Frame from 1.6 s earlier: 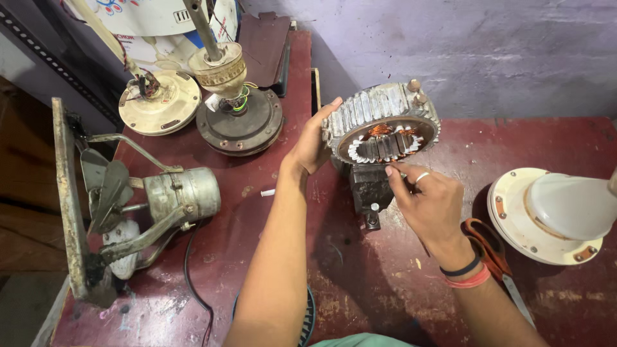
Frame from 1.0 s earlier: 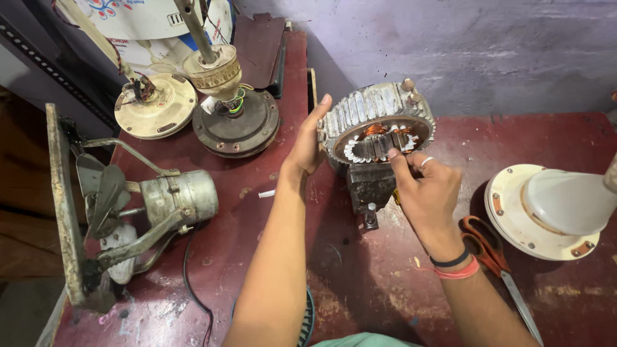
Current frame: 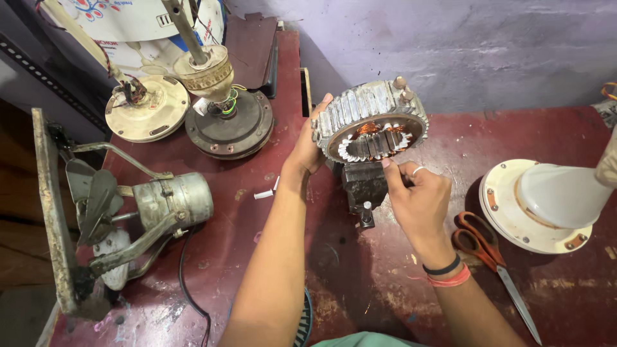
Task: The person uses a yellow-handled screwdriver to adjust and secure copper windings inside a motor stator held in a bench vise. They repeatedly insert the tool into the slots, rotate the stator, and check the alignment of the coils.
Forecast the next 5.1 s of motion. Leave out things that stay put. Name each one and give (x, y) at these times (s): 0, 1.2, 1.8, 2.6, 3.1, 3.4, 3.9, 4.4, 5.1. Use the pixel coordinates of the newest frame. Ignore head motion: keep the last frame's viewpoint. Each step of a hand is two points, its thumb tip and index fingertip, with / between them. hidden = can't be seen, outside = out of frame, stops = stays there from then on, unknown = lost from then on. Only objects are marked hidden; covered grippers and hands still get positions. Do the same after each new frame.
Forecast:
left hand: (325, 98)/(350, 101) (325, 102)/(348, 105) (318, 103)/(336, 100) (379, 157)/(363, 129) (377, 163)/(366, 134) (377, 164)/(366, 136) (379, 164)/(368, 134) stops
right hand: (388, 159)/(398, 183) (391, 158)/(390, 163) (387, 161)/(437, 111) (386, 159)/(388, 126) (384, 158)/(385, 125) (386, 159)/(385, 127) stops

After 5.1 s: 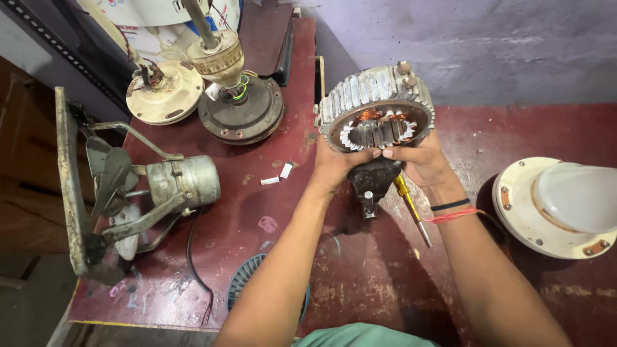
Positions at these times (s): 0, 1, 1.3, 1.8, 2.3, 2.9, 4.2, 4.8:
left hand: (379, 154)/(368, 119) (376, 155)/(369, 123) (376, 157)/(367, 122) (375, 157)/(366, 121) (376, 156)/(367, 122) (374, 156)/(367, 123) (372, 158)/(350, 120) (384, 195)/(396, 177)
right hand: (387, 152)/(388, 119) (394, 166)/(404, 160) (400, 203)/(402, 205) (424, 226)/(444, 188) (389, 149)/(406, 86) (393, 149)/(412, 99) (396, 175)/(419, 137) (381, 238)/(392, 224)

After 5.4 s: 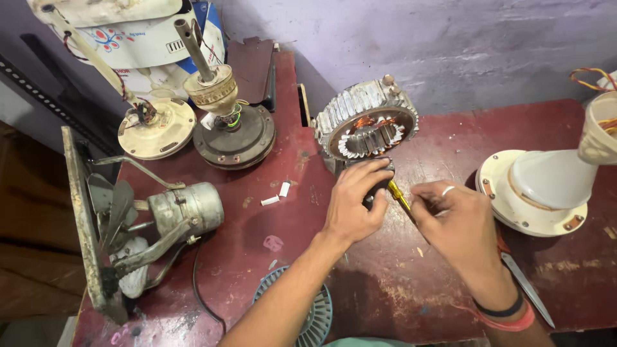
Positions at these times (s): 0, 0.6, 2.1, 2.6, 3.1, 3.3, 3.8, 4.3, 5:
left hand: (381, 192)/(387, 175) (393, 186)/(387, 169) (396, 163)/(394, 160) (400, 183)/(401, 178) (380, 167)/(376, 155) (381, 170)/(380, 156) (382, 178)/(379, 156) (382, 181)/(382, 157) (378, 173)/(376, 159)
right hand: (415, 199)/(415, 188) (415, 158)/(439, 106) (393, 148)/(383, 124) (386, 151)/(381, 125) stops

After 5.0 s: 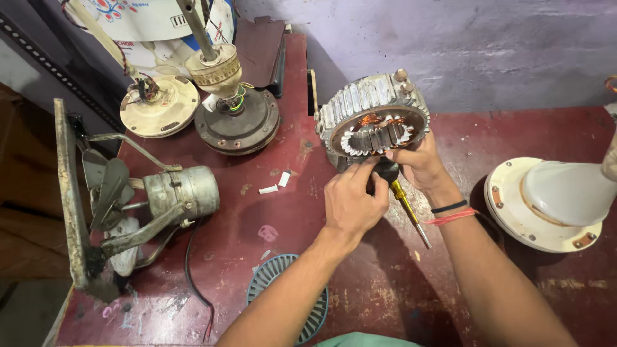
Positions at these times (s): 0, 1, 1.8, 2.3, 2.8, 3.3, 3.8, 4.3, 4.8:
yellow-handled screwdriver: (409, 210) (402, 201) (478, 177) (461, 157) (449, 142) (447, 190) (431, 219) (429, 219) (435, 223)
right hand: (388, 154)/(387, 122) (401, 198)/(413, 185) (440, 168)/(452, 167) (422, 153)/(429, 153) (415, 144)/(430, 145) (412, 172)/(428, 168) (408, 194)/(420, 197) (410, 195)/(416, 196) (417, 198)/(422, 198)

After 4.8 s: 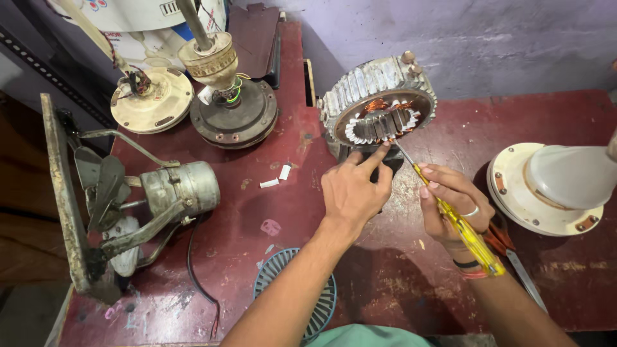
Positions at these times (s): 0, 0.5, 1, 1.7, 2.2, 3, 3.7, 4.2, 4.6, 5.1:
yellow-handled screwdriver: (446, 208) (449, 207) (442, 197) (442, 205) (470, 194) (453, 197) (467, 197) (455, 200) (453, 210) (445, 205)
right hand: (427, 184)/(432, 183) (421, 171)/(426, 172) (414, 168)/(418, 165) (424, 181)/(432, 186) (451, 182)/(464, 175) (432, 175)/(440, 175) (444, 178)/(452, 179) (435, 178)/(441, 179) (434, 185)/(440, 184) (426, 179)/(433, 179)

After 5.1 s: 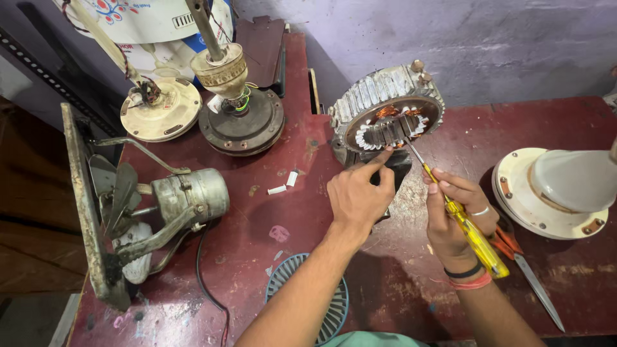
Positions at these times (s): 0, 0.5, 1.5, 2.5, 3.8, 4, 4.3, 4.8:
yellow-handled screwdriver: (454, 208) (456, 202) (430, 186) (446, 211) (413, 204) (408, 197) (405, 194) (418, 215)
left hand: (384, 167)/(389, 147) (383, 165)/(389, 146) (383, 165)/(389, 146) (383, 166)/(389, 151) (381, 164)/(382, 156) (379, 161)/(379, 154) (376, 161)/(377, 155) (385, 169)/(390, 150)
right hand: (434, 183)/(442, 183) (438, 180)/(445, 179) (414, 163)/(421, 163) (426, 189)/(434, 186) (397, 180)/(405, 178) (394, 175)/(402, 176) (392, 171)/(398, 173) (402, 193)/(409, 191)

